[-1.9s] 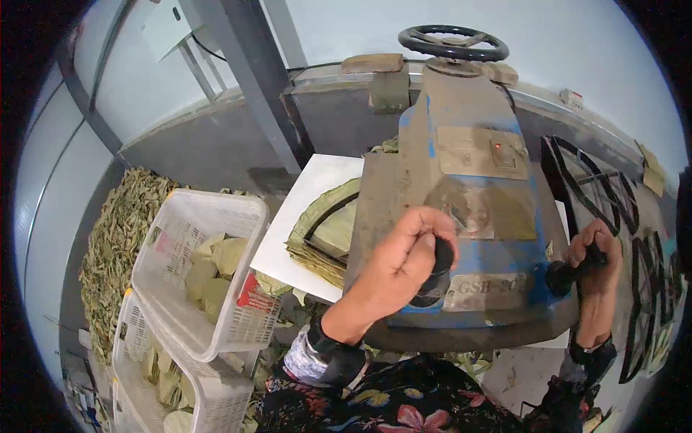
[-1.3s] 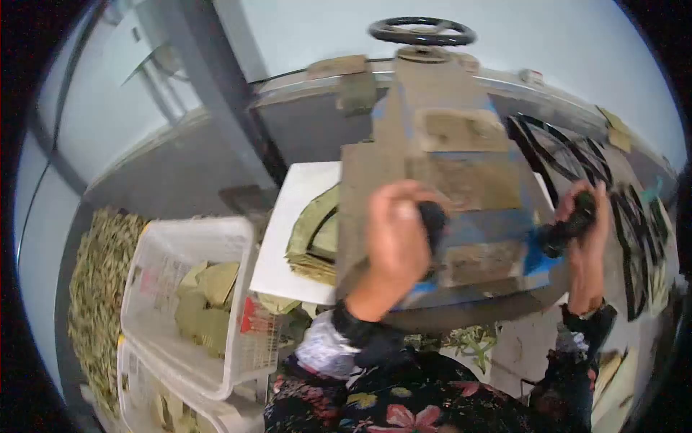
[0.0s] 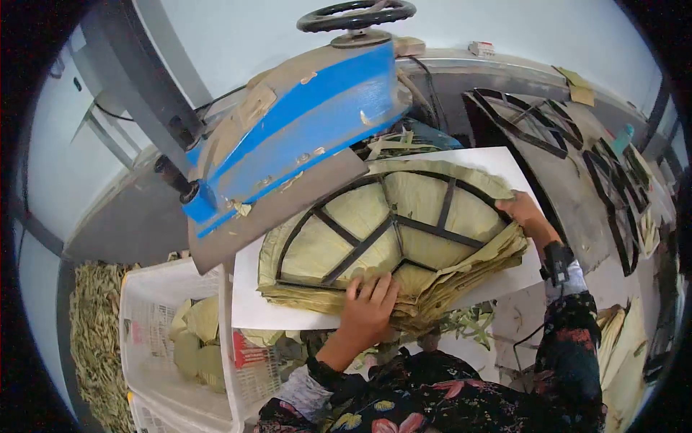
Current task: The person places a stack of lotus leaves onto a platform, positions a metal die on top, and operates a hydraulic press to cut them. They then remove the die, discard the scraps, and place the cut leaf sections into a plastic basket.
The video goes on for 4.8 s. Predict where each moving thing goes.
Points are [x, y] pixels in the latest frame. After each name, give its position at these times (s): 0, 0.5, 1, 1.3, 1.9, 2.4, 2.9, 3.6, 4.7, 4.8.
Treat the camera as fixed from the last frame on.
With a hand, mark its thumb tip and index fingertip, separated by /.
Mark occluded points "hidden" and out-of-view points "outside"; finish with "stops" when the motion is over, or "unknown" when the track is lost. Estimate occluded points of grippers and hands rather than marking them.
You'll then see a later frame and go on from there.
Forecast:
black fan-shaped metal die: [393, 222] [393, 222] [396, 220] [392, 221] [402, 230] [549, 203] [563, 203] [541, 170] stops
stack of cut lotus leaf sections: [411, 211] [411, 211] [411, 211] [411, 211] [411, 211] [424, 250] [413, 248] [337, 278] [138, 342] [132, 336]
bunch of lotus leaf scraps: [438, 290] [311, 352] hidden hidden hidden hidden hidden hidden hidden hidden
left hand: [387, 305]/[393, 280] [306, 418]/[295, 403] [366, 288]/[365, 263] [367, 258]/[385, 237] [441, 326]/[477, 303] [457, 314]/[461, 283] [443, 291]/[446, 267] [326, 344]/[305, 340] [147, 357]/[135, 348] [142, 355]/[131, 347]
right hand: [497, 204]/[501, 199] [415, 373]/[398, 369] [426, 237]/[425, 214] [422, 238]/[424, 226] [441, 256]/[448, 242] [573, 226]/[578, 220] [585, 218]/[592, 210] [343, 222]/[339, 201] [337, 282]/[338, 266] [344, 278]/[343, 264]

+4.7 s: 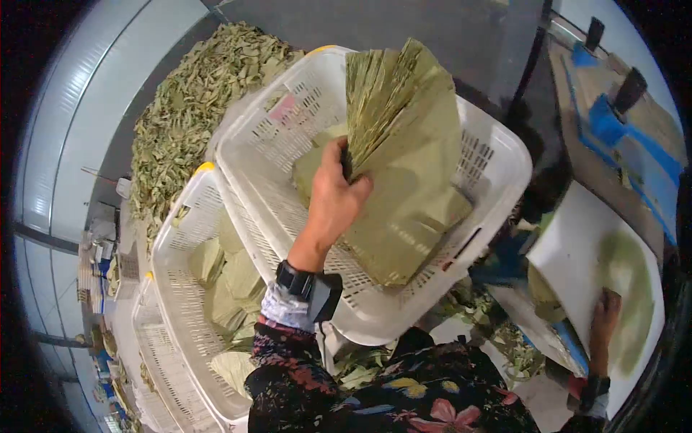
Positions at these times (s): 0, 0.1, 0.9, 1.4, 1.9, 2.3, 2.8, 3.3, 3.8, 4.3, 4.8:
stack of cut lotus leaf sections: [402, 152] [370, 125] [443, 232] hidden hidden hidden hidden hidden hidden hidden hidden
stack of whole lotus leaves: hidden hidden hidden outside outside outside outside hidden outside hidden [637, 384]
left hand: [366, 175]/[350, 142] [339, 158]/[324, 131] [487, 252]/[497, 234] [524, 429]/[533, 426] outside outside outside outside outside unknown
right hand: [600, 303]/[605, 291] [602, 304]/[607, 292] [582, 314]/[587, 306] outside outside unknown

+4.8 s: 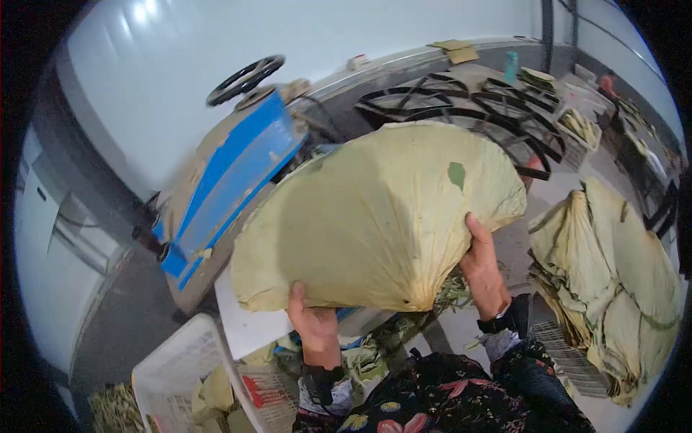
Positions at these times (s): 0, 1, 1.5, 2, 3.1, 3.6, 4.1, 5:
black cross-braced metal die: [519, 117] [519, 117] [519, 117] [519, 117] [519, 117] [514, 115] [517, 113] [310, 224]
stack of whole lotus leaves: [373, 216] [336, 198] [327, 195] [309, 185] [324, 224] [343, 216] [347, 223] [301, 250]
left hand: [292, 285]/[296, 264] [275, 293]/[257, 281] [283, 295]/[267, 286] [265, 291]/[250, 284] [363, 274]/[350, 247] [357, 273]/[346, 262] [359, 280]/[349, 261] [355, 270]/[348, 257]
right hand: [470, 215]/[461, 201] [414, 170]/[405, 156] [398, 173]/[390, 158] [402, 158]/[399, 149] [391, 203]/[397, 188] [508, 116]/[514, 112] [519, 120]/[518, 119] [337, 228]/[330, 226]

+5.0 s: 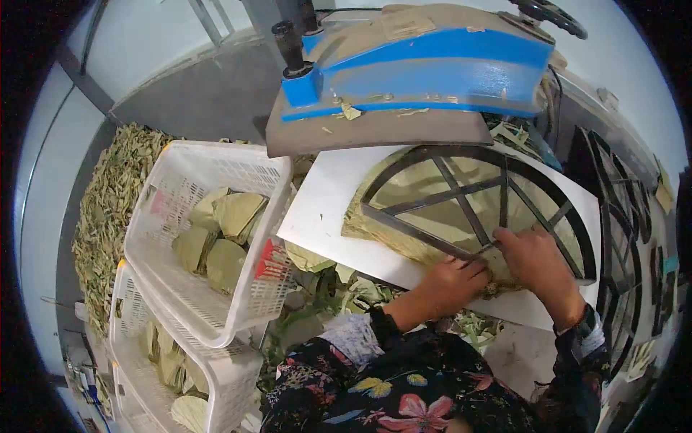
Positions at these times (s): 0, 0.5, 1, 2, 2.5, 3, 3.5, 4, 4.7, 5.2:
black cross-braced metal die: [487, 206] [484, 202] [499, 199] [480, 192] stops
stack of whole lotus leaves: [454, 216] [458, 216] [503, 224] [458, 224] [456, 223] [455, 225] [450, 229] [450, 233] [451, 225] [450, 222]
left hand: [474, 292]/[484, 276] [468, 296]/[484, 277] [468, 291]/[489, 274] [420, 232]/[419, 239] [416, 238]/[419, 241] [410, 276]/[414, 283] [435, 301]/[441, 303] [438, 278]/[444, 272] [455, 257]/[459, 263] [444, 279]/[450, 260]
right hand: [508, 248]/[506, 239] [495, 246]/[489, 233] [493, 245]/[490, 237] [499, 233]/[494, 224] [495, 234]/[491, 230] [479, 272]/[486, 254] [481, 272]/[480, 266] [482, 259]/[485, 258] [480, 251]/[484, 250] [476, 258]/[478, 256]

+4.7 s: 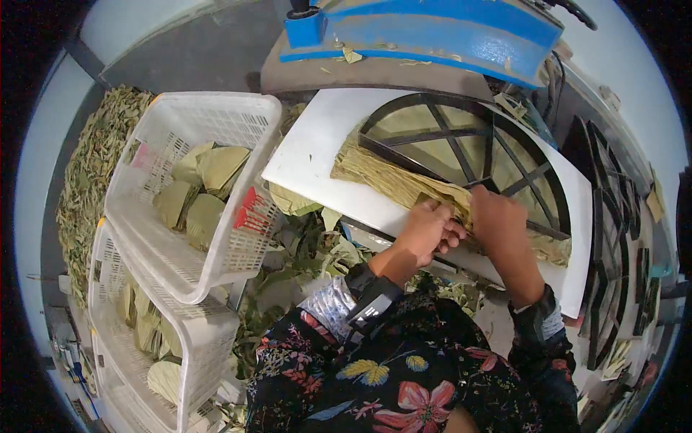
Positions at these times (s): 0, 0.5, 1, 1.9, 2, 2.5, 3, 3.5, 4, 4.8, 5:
stack of whole lotus leaves: [449, 173] [448, 172] [450, 173] [449, 177] [448, 177] [458, 172] [499, 185] [522, 198] [532, 203] stops
left hand: [451, 207]/[455, 214] [439, 230]/[445, 211] [433, 243]/[440, 224] [443, 231]/[447, 224] [443, 235]/[446, 227] [444, 232]/[448, 231] [528, 248]/[539, 217] [520, 235]/[522, 220] [521, 229]/[527, 222] [517, 237]/[541, 215] [519, 228]/[538, 213]
right hand: [478, 203]/[482, 203] [473, 210]/[475, 208] [468, 228]/[472, 222] [465, 220]/[472, 217] [470, 216]/[476, 213] [470, 227]/[477, 219] [519, 279]/[529, 264] [518, 278]/[532, 259] [521, 278]/[536, 257] [525, 273]/[534, 256] [526, 271]/[534, 255]

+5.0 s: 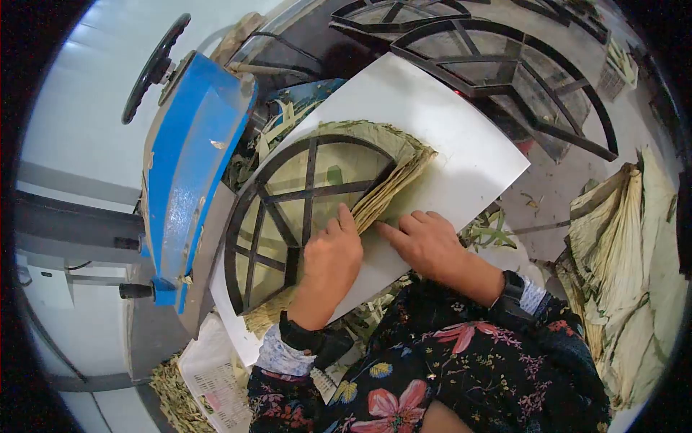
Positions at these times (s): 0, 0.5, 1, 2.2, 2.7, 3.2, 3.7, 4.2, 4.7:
blue hydraulic press swing arm: [195, 168] [195, 168] [209, 170] [240, 199] [246, 199] [250, 200] [249, 201] [272, 179] [304, 155]
stack of whole lotus leaves: [324, 211] [295, 227] [296, 237] [370, 188] stops
left hand: [344, 237]/[338, 207] [330, 266]/[321, 232] [124, 291]/[117, 294] [125, 318]/[135, 305] [137, 317]/[143, 306] [143, 316]/[148, 304] [137, 337]/[146, 317] [140, 337]/[150, 311] [185, 324]/[185, 305]
right hand: [400, 243]/[385, 228] [382, 272]/[366, 257] [337, 301]/[319, 290] [144, 341]/[155, 336] [165, 333]/[177, 342] [173, 329]/[186, 337] [173, 327]/[181, 326] [194, 194]/[224, 230] [305, 94]/[329, 133]

